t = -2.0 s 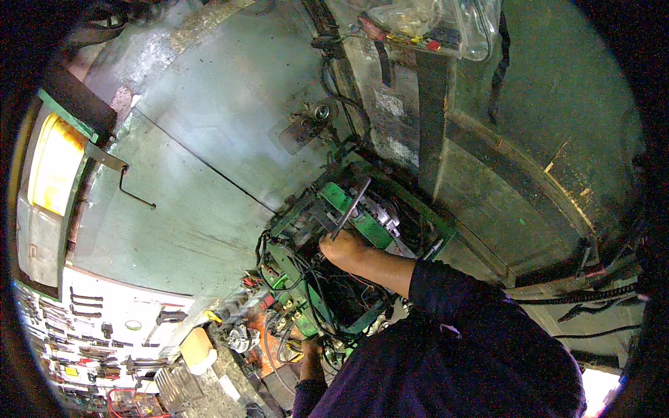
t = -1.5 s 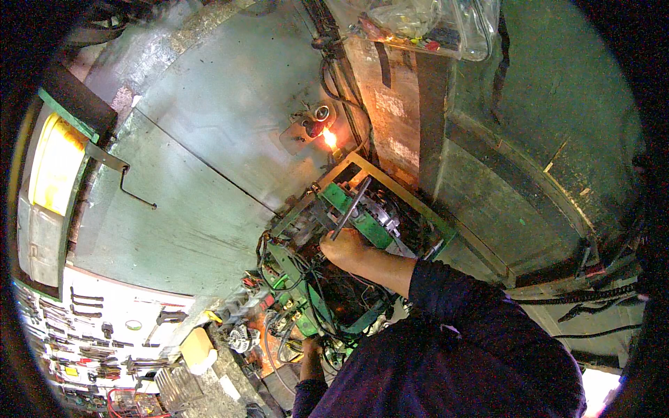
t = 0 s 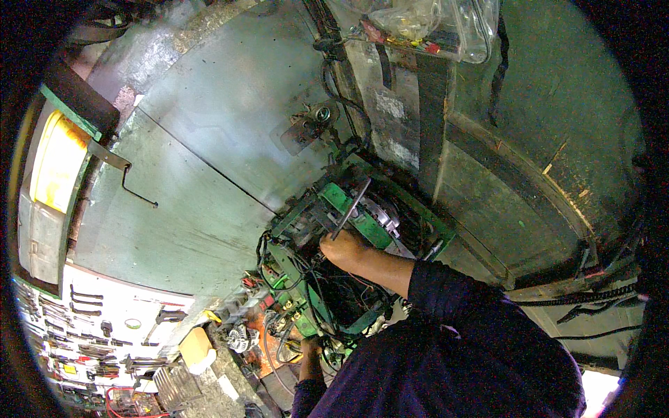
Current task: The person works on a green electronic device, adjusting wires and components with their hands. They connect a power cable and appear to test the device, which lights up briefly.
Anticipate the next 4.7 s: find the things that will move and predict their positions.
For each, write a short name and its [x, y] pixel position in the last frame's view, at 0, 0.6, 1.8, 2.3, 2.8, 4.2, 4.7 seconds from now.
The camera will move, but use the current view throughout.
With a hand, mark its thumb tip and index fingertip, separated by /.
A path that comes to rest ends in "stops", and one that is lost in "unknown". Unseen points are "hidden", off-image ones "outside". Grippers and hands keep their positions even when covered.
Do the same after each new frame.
large metal jumper clamp with black cable: hidden hidden [333, 239] [327, 245] [175, 224] [169, 218] [169, 218]
thin black test lead with clip: hidden hidden [351, 257] [348, 259] [356, 253] [330, 295] [295, 341]
left hand: [321, 335]/[318, 335] [322, 337]/[319, 337] [337, 250]/[334, 242] [319, 256]/[316, 252] [198, 216]/[201, 235] [349, 294]/[337, 276] [316, 356]/[284, 332]
right hand: [328, 250]/[330, 249] [329, 249]/[331, 247] [355, 261]/[350, 248] [353, 264]/[347, 253] [358, 259]/[355, 244] [333, 293]/[322, 286] [294, 335]/[287, 331]

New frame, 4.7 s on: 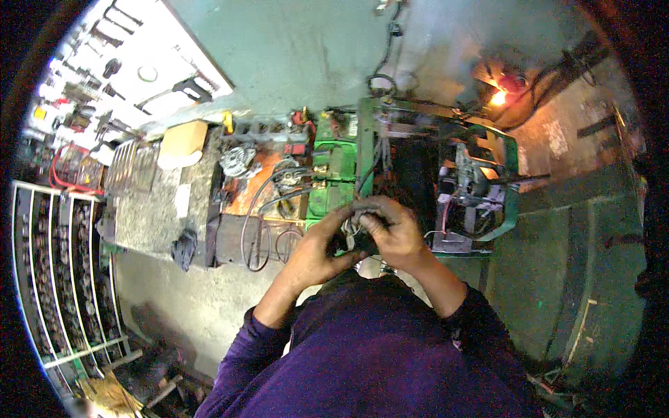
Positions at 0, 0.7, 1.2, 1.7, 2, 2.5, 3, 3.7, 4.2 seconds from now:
thin black test lead with clip: [355, 223] [401, 248] [448, 311] [446, 293] [441, 278] [428, 236] [385, 249] [379, 255] [418, 255]
thin red test wire: [445, 214] [445, 214] [445, 214] [445, 214] [445, 214] [429, 203] [355, 205] [277, 302] [277, 302]
left hand: [360, 254]/[353, 203] [264, 138]/[265, 140] [270, 119]/[269, 124] [342, 194]/[338, 187] [416, 226]/[412, 213] [454, 189]/[445, 179] [361, 165]/[364, 170] [222, 199]/[228, 196] [270, 142]/[269, 145]
right hand: [362, 216]/[356, 205] [391, 250]/[392, 237] [442, 312]/[446, 307] [440, 292]/[445, 282] [436, 278]/[438, 271] [425, 231]/[421, 228] [383, 250]/[376, 244] [376, 254]/[377, 248] [413, 257]/[414, 257]

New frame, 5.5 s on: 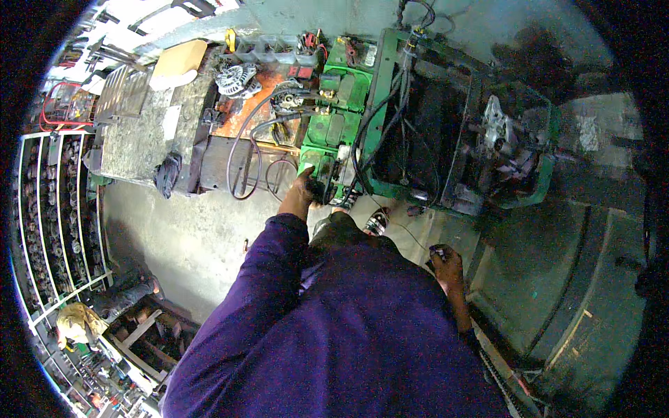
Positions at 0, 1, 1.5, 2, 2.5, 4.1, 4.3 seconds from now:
thin black test lead with clip: [437, 254] [432, 261] [418, 275] [419, 274] [425, 262] [391, 226] [386, 223]
thin red test wire: [249, 245] [249, 245] [249, 245] [249, 245] [249, 245] [259, 238] [263, 236]
black battery cable with terminal clamp: [322, 94] [324, 93] [325, 88] [328, 92] [326, 78] stops
left hand: [312, 165]/[323, 175] [310, 82]/[308, 76] [322, 82]/[318, 83] [334, 91]/[330, 83] [238, 131]/[233, 133] [233, 247]/[236, 251] [237, 248]/[241, 250]
right hand: [432, 253]/[432, 249] [426, 256]/[429, 251] [416, 275]/[416, 273] [416, 270]/[419, 269] [426, 255]/[425, 253] [384, 229]/[385, 231] [380, 228]/[382, 229]

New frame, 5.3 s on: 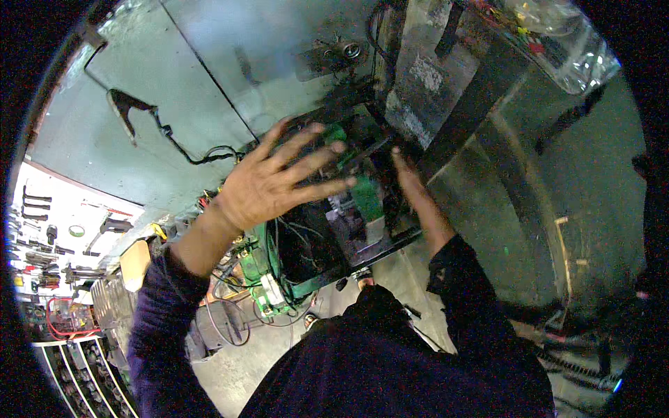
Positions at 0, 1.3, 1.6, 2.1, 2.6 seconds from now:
metal T-handle of the vise screw: [366, 154] [355, 165] [357, 162] [351, 152] [376, 184]
left hand: [307, 192]/[344, 174] [362, 226]/[370, 190] [342, 204]/[340, 170] [403, 214]/[415, 169] [373, 182]/[370, 141]
right hand: [396, 153]/[398, 149] [380, 172]/[381, 159] [378, 173]/[380, 160] [378, 171]/[379, 157] [378, 180]/[378, 163]

